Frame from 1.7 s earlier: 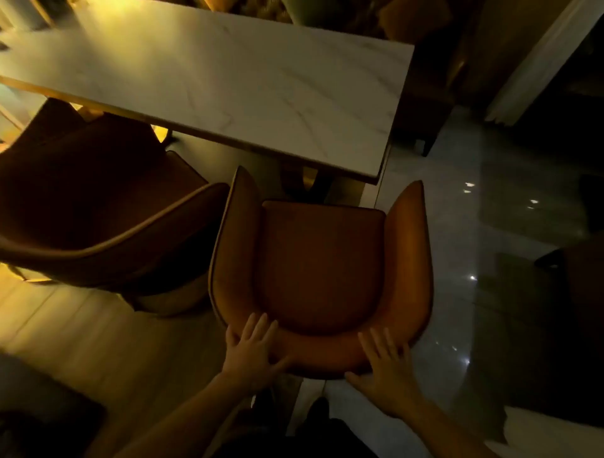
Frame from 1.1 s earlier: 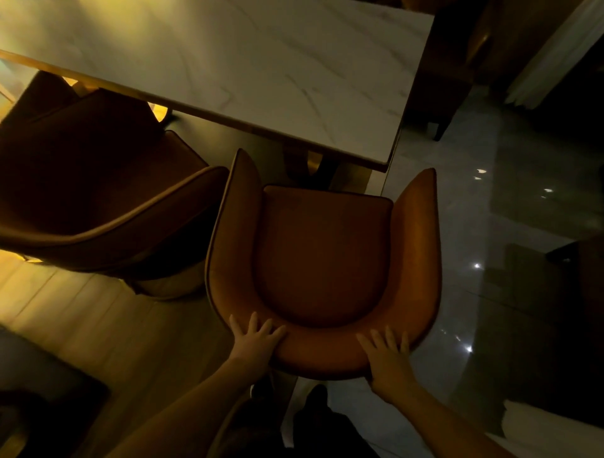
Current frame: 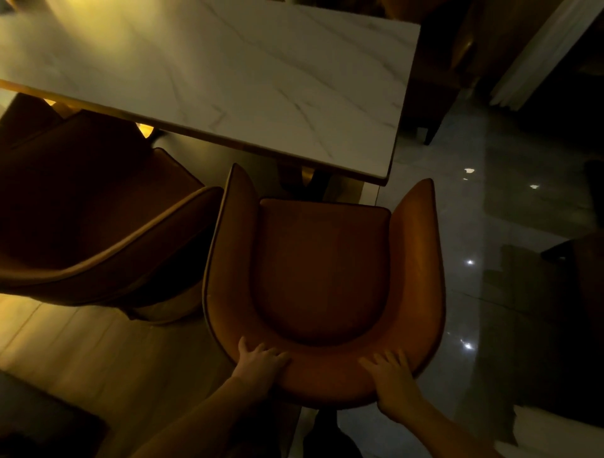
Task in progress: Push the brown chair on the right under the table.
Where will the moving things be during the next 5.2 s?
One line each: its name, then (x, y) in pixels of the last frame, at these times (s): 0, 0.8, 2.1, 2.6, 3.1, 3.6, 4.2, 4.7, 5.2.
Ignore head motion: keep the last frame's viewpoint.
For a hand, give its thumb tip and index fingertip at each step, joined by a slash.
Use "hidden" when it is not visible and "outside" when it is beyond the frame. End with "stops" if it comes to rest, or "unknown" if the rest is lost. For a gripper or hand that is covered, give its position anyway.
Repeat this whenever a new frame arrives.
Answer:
brown leather armchair: (321, 289) (302, 273) (298, 266) (305, 255) (306, 255) (307, 255) (308, 263) (312, 263) (312, 270)
left hand: (269, 380)/(291, 349) (224, 333)/(251, 313) (222, 317)/(246, 299) (234, 307)/(259, 286) (234, 305)/(256, 279) (210, 263)/(206, 249) (230, 272)/(207, 275) (232, 280)/(212, 279) (230, 294)/(213, 291)
right hand: (380, 389)/(356, 353) (318, 361)/(315, 337) (316, 349)/(291, 317) (328, 328)/(303, 302) (327, 331)/(310, 301) (344, 305)/(383, 293) (345, 305)/(384, 311) (351, 310)/(389, 308) (356, 318)/(396, 316)

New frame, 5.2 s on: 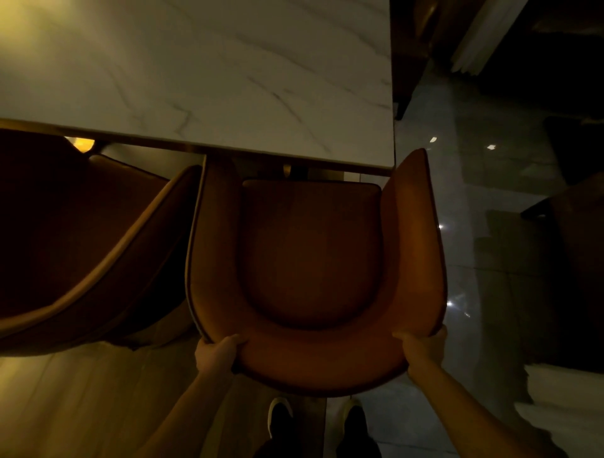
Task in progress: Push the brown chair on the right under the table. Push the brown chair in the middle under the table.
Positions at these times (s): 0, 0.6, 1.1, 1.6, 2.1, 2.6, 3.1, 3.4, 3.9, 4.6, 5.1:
brown leather armchair: (313, 274) (310, 258) (309, 261) (313, 261) (318, 260) (161, 237) stops
brown leather armchair: (70, 242) (70, 242) (70, 242) (70, 242) (70, 242) (70, 242) (70, 242) (70, 242) (70, 242) (56, 246) (57, 247)
left hand: (246, 336)/(222, 334) (245, 313)/(219, 318) (245, 315)/(219, 319) (242, 310)/(218, 320) (209, 332)/(180, 330) (89, 367)/(71, 352) outside outside outside outside outside
right hand: (393, 333)/(433, 321) (387, 313)/(427, 306) (386, 313)/(424, 307) (385, 311)/(428, 307) (381, 321)/(420, 299) (272, 321)/(308, 285) (100, 335)/(150, 291) (55, 307)/(111, 277) (30, 290)/(89, 267) outside/(44, 301) outside/(19, 333)

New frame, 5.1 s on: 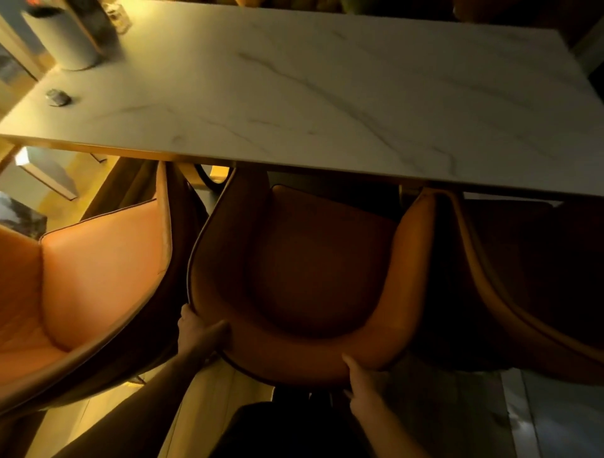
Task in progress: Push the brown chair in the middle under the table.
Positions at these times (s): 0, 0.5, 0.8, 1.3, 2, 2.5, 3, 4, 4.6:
brown leather armchair: (310, 279) (305, 277) (304, 275) (304, 275) (315, 280) (321, 286) (318, 293) (305, 286) (303, 270)
left hand: (230, 324)/(199, 306) (227, 308)/(207, 316) (228, 312)/(207, 317) (225, 317)/(209, 316) (257, 338)/(238, 343) (269, 356)/(249, 358) (254, 360)/(235, 359) (240, 353)/(226, 354) (237, 326)/(223, 328)
right hand: (339, 356)/(367, 365) (306, 373)/(333, 392) (319, 349)/(346, 365) (320, 357)/(345, 366) (361, 353)/(380, 356) (379, 361)/(399, 364) (366, 375)/(384, 375) (354, 365)/(374, 370) (349, 342)/(366, 352)

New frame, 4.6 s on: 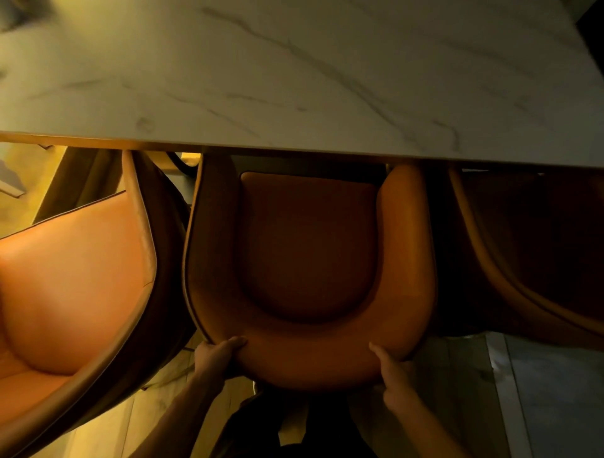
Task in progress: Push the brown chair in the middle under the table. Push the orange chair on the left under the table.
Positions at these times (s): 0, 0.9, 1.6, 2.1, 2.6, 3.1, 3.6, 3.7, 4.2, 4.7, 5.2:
brown leather armchair: (308, 268) (303, 244) (303, 244) (303, 242) (314, 233) stops
orange leather armchair: (70, 300) (70, 300) (70, 300) (70, 300) (70, 300) (70, 300) (76, 309) (77, 307) (102, 305) (111, 304) (115, 302)
left hand: (246, 339)/(229, 341) (245, 299)/(226, 302) (245, 300)/(225, 305) (241, 297)/(229, 306) (222, 320)/(201, 293) (157, 364)/(122, 330) (83, 387)/(45, 357) (69, 388)/(37, 356) outside outside outside
right hand: (366, 343)/(380, 348) (361, 305)/(377, 307) (361, 305)/(374, 307) (364, 303)/(377, 314) (321, 320)/(367, 291) (241, 337)/(264, 297) (184, 343)/(203, 297) (159, 348)/(178, 300) (82, 368)/(122, 317) (104, 351)/(152, 302) (104, 348)/(154, 344)

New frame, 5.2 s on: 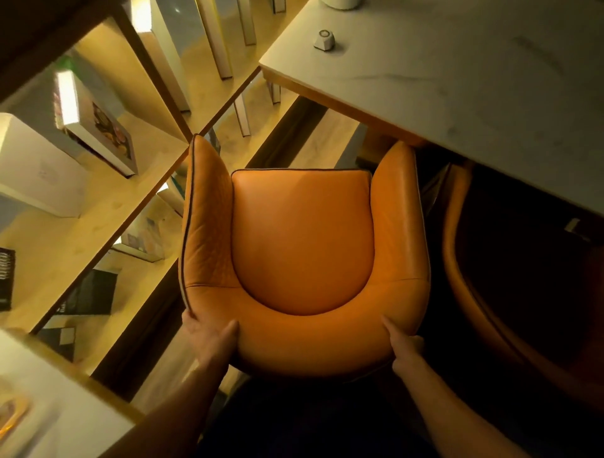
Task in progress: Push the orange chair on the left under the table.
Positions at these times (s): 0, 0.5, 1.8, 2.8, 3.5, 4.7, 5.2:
orange leather armchair: (302, 260) (304, 259) (303, 262) (303, 252) (304, 248) (300, 238) (297, 240)
left hand: (235, 321)/(189, 311) (239, 316)/(204, 326) (248, 333)/(219, 340) (225, 299)/(195, 304) (235, 310)/(203, 309) (200, 263)/(174, 261) (199, 261)/(177, 272)
right hand: (380, 319)/(402, 332) (377, 313)/(399, 330) (377, 325)/(396, 331) (353, 318)/(372, 330) (364, 311)/(386, 319) (317, 305)/(336, 316) (323, 297)/(338, 315)

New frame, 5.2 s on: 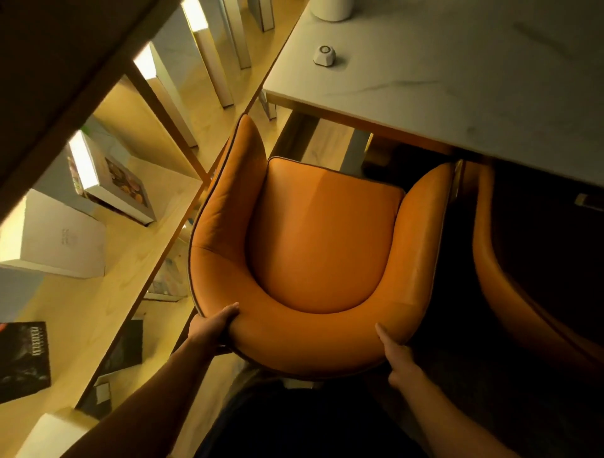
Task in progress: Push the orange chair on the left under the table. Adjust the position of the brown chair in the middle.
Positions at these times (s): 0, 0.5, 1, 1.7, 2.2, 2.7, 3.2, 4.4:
brown leather armchair: (547, 264) (547, 264) (547, 264) (547, 264) (547, 264) (547, 264) (547, 264) (582, 289)
orange leather armchair: (317, 255) (291, 249) (300, 244) (303, 214) (306, 202) (314, 186) (312, 186) (365, 207)
left hand: (241, 305)/(216, 317) (236, 299)/(219, 308) (233, 302)/(217, 307) (233, 265)/(217, 269) (239, 250)/(226, 253) (249, 232)/(234, 236) (251, 227)/(234, 234) (432, 285)/(426, 273)
right hand: (373, 323)/(387, 337) (339, 333)/(356, 346) (342, 342)/(367, 360) (336, 305)/(357, 322) (339, 288)/(361, 303) (347, 270)/(368, 286) (351, 269)/(368, 285) (540, 321)/(545, 310)

